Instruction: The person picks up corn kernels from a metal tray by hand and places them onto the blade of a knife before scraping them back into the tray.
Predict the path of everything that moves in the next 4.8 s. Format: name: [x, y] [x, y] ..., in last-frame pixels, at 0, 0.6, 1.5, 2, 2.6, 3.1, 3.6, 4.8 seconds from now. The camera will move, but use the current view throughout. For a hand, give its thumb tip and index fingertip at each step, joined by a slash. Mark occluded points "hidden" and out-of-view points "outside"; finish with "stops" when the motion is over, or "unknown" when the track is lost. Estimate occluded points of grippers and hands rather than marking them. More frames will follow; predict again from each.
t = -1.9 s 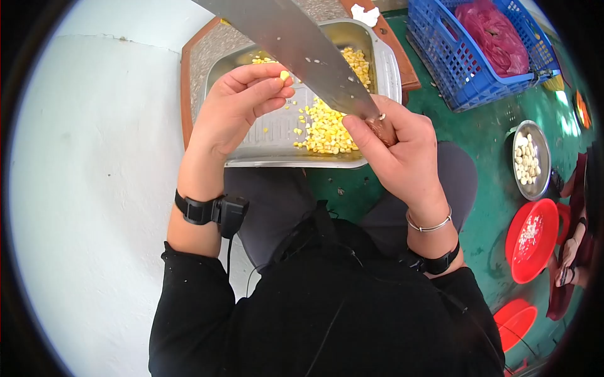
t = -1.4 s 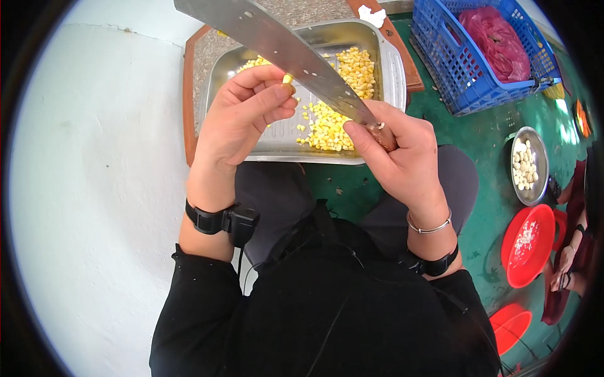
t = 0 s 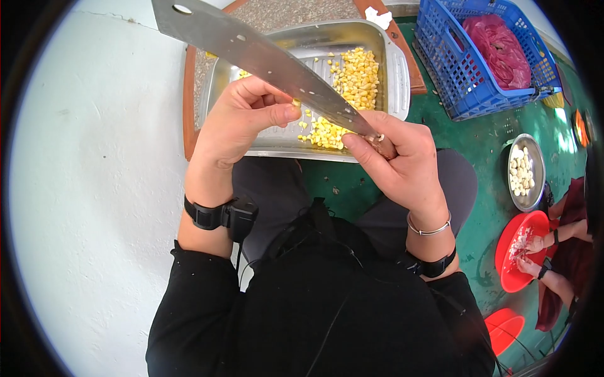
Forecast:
steel cleaver with black handle: [285, 74] [338, 47] [346, 39] [340, 43] [307, 50] [297, 50] [295, 50] [321, 42]
yellow corn kernel: hidden hidden hidden hidden [297, 71] [293, 69] [309, 86] [311, 75]
left hand: [290, 115]/[295, 93] [299, 107]/[303, 102] [272, 83]/[278, 76] [272, 100]/[272, 93] [283, 68]/[299, 60] [279, 66]/[290, 61] [292, 81]/[304, 75] [301, 71]/[308, 65]
right hand: [351, 143]/[347, 117] [370, 124]/[372, 100] [377, 117]/[381, 94] [372, 119]/[376, 95] [366, 125]/[367, 104] [363, 129]/[364, 107] [365, 130]/[366, 109] [369, 121]/[371, 101]

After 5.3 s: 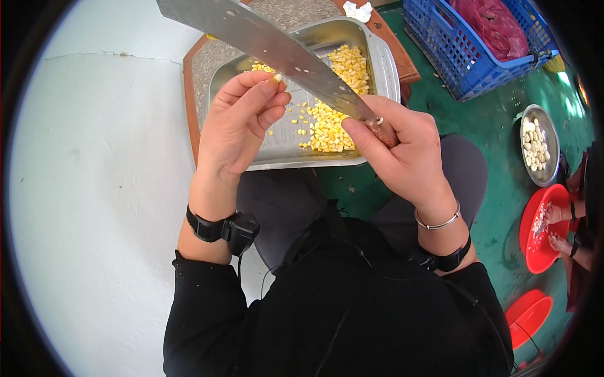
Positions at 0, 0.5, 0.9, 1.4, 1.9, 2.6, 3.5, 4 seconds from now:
steel cleaver with black handle: [288, 58] [280, 59] [273, 59] [301, 49] [303, 44] [303, 48] [275, 60] [269, 68]
yellow corn kernel: [277, 78] [276, 81] [297, 98] hidden hidden hidden hidden hidden
left hand: [261, 84]/[269, 75] [261, 85]/[267, 79] [289, 107]/[292, 101] [265, 88]/[268, 78] [275, 77]/[279, 69] [278, 108]/[279, 98] [260, 85]/[271, 75] [257, 86]/[266, 84]

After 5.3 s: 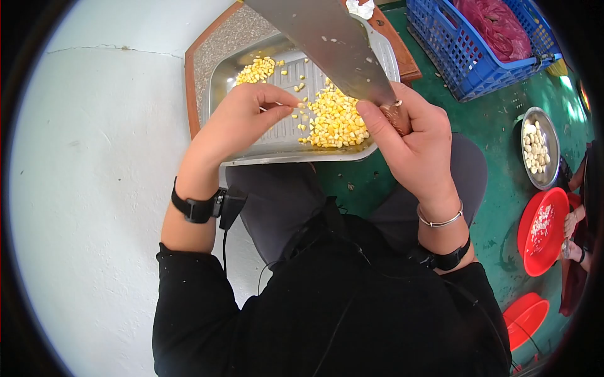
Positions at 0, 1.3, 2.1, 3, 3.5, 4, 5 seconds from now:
steel cleaver with black handle: [340, 45] [278, 55] [319, 48] [361, 39] [317, 43] [286, 58] [274, 63]
yellow corn kernel: hidden [277, 80] [302, 84] hidden hidden hidden hidden
yellow corn kernel: hidden hidden hidden hidden [283, 71] [270, 71] [286, 92]
left hand: [286, 110]/[292, 102] [264, 79]/[278, 68] [298, 87]/[301, 80] [292, 92]/[291, 84] [275, 75]/[282, 69] [257, 74]/[271, 61] [280, 99]/[284, 82]
right hand: [363, 112]/[366, 91] [348, 124]/[342, 103] [352, 119]/[353, 98] [369, 106]/[371, 93] [356, 113]/[357, 93] [348, 125]/[347, 103] [347, 129]/[344, 109]

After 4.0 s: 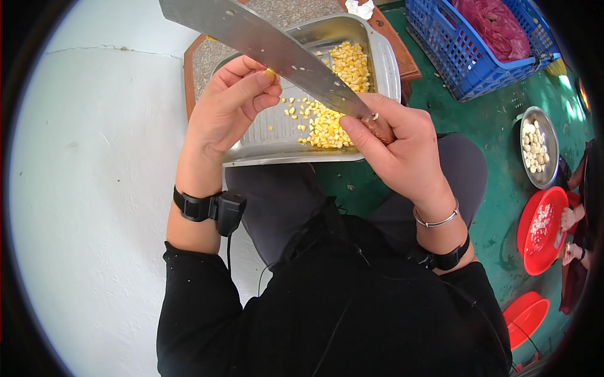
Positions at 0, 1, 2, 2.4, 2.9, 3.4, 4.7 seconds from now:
steel cleaver with black handle: [288, 58] [276, 63] [319, 45] [294, 51] [297, 51] [290, 53] [313, 64]
yellow corn kernel: [271, 72] [287, 92] hidden hidden hidden hidden hidden
yellow corn kernel: hidden hidden [305, 83] [280, 73] [279, 71] [289, 84] [297, 98]
left hand: [259, 74]/[272, 61] [281, 99]/[286, 82] [300, 83]/[302, 82] [265, 70]/[279, 68] [266, 78]/[277, 68] [278, 89]/[284, 81] [292, 102]/[301, 95]
right hand: [349, 125]/[348, 103] [348, 129]/[345, 110] [360, 115]/[363, 93] [349, 121]/[349, 100] [351, 123]/[351, 102] [349, 126]/[349, 105] [327, 123]/[330, 106]

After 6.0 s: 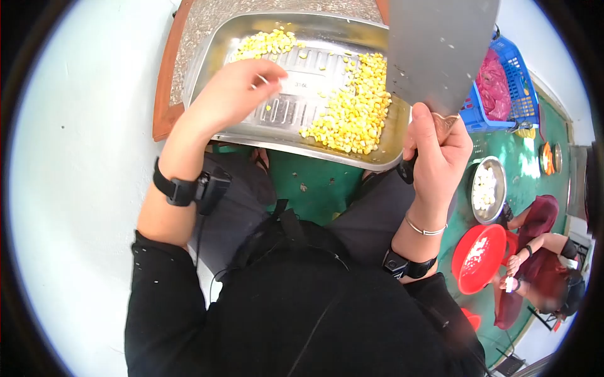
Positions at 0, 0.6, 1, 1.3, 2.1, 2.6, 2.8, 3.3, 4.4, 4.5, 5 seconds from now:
steel cleaver with black handle: [437, 58] [477, 85] [418, 76] [390, 78] [375, 87] [385, 88] [383, 88] [393, 93] [441, 91] [441, 81] [255, 36]
yellow corn kernel: hidden hidden [312, 57] [311, 67] [316, 87] [342, 109] [343, 114] hidden hidden hidden hidden
left hand: [276, 81]/[281, 73] [300, 58]/[308, 53] [302, 61]/[314, 54] [294, 71]/[304, 59] [304, 90]/[315, 79] [333, 112]/[336, 101] [336, 118]/[340, 106] [315, 79]/[344, 65] [264, 64]/[274, 55] [249, 70]/[258, 59] [191, 80]/[222, 66]
right hand: [420, 108]/[421, 121] [451, 133]/[450, 133] [406, 143]/[412, 152] [377, 168]/[376, 157] [374, 175]/[378, 154] [380, 175]/[387, 152] [380, 173]/[387, 150] [386, 172]/[386, 168] [425, 152]/[421, 151] [417, 147]/[417, 145] [294, 125]/[285, 68]

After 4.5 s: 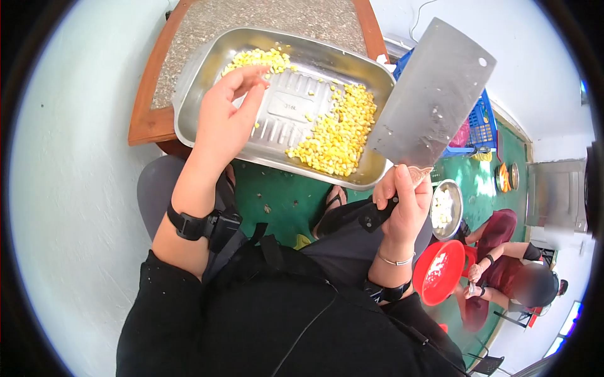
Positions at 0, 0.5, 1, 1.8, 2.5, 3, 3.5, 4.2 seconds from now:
steel cleaver with black handle: [425, 115] [273, 52] [217, 86] [243, 102] [185, 95] [156, 91] [158, 85] [171, 88]
left hand: [258, 83]/[268, 74] [201, 81]/[229, 75] [209, 88]/[228, 92] [232, 96]/[253, 97] [161, 78]/[178, 65] [138, 73]/[147, 66] [141, 69]/[150, 61] [150, 72]/[165, 63]
right hand: [400, 168]/[400, 167] [299, 142]/[304, 89] [282, 110]/[275, 80] [273, 48]/[268, 32] [362, 80]/[362, 79] [301, 72]/[292, 59] [300, 68]/[288, 64] [266, 91]/[259, 80]

